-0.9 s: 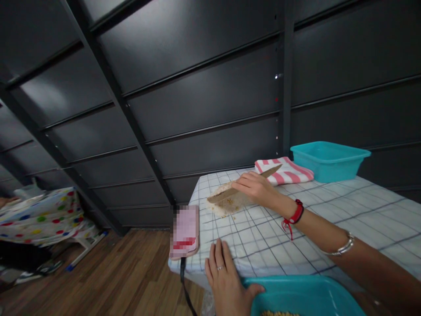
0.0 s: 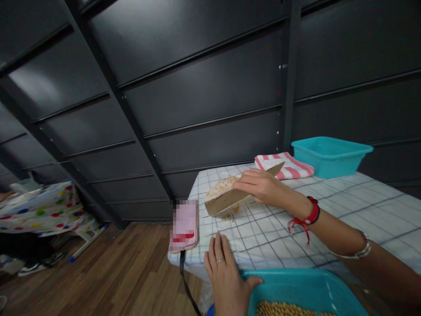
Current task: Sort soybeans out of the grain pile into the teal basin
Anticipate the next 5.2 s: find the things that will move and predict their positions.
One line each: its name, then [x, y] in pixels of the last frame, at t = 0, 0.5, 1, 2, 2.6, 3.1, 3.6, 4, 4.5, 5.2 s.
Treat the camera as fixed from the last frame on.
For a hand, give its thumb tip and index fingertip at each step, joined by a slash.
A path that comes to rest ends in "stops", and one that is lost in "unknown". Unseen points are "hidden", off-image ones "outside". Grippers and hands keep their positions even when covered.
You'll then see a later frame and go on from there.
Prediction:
brown cardboard strip: [242, 193] [243, 197] [246, 204] [246, 208] [248, 212] [250, 214] [251, 215] [253, 214] [264, 219] [269, 217]
small bunch of soybeans: [230, 213] [234, 219] [235, 224] [235, 226] [236, 228] [241, 236] stops
right hand: [246, 186]/[233, 188] [251, 189]/[237, 193] [257, 198]/[241, 201] [253, 204]/[240, 205] [254, 207]/[242, 209] [255, 209]/[243, 210] [254, 212]/[243, 212] [253, 214]/[242, 214] [281, 216]/[260, 220] [286, 213]/[266, 217]

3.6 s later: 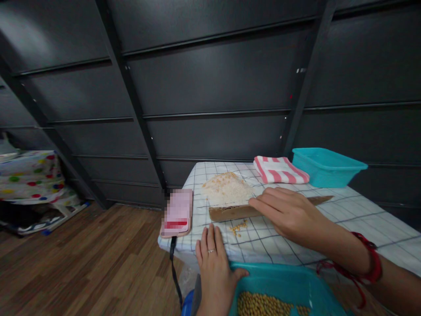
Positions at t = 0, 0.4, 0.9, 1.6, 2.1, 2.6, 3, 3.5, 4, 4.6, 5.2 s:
brown cardboard strip: [261, 209] [262, 209] [273, 215] [279, 213] [285, 214] [285, 218] [284, 223] [293, 231] [293, 219] [292, 206] [291, 229]
small bunch of soybeans: [238, 228] [238, 228] [239, 227] [240, 230] [239, 231] [238, 230] [241, 233] [256, 241] hidden hidden hidden
right hand: [265, 206]/[251, 205] [263, 208]/[250, 207] [293, 213]/[268, 215] [299, 211]/[276, 213] [306, 212]/[282, 213] [301, 216]/[281, 218] [297, 222]/[280, 226] [301, 233]/[288, 238] unknown

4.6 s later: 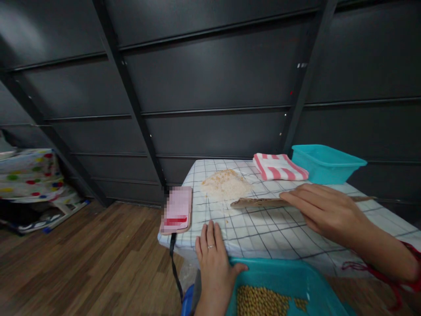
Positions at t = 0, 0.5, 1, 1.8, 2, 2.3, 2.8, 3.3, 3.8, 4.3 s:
brown cardboard strip: [292, 202] [291, 225] [296, 188] [268, 208] [256, 196] [252, 185] [246, 173] [252, 172] stops
left hand: [236, 259]/[217, 224] [236, 261]/[216, 224] [236, 261]/[217, 224] [238, 259]/[217, 225] [237, 260]/[218, 225] [237, 260]/[217, 225] [236, 262]/[217, 225] [239, 259]/[220, 225] [243, 259]/[220, 224] [244, 262]/[219, 224]
right hand: [304, 200]/[280, 200] [316, 221]/[295, 228] [314, 183]/[291, 179] [276, 218]/[261, 216] [256, 203]/[247, 202] [251, 185]/[243, 185] [243, 169]/[234, 169] [248, 171]/[236, 171] stops

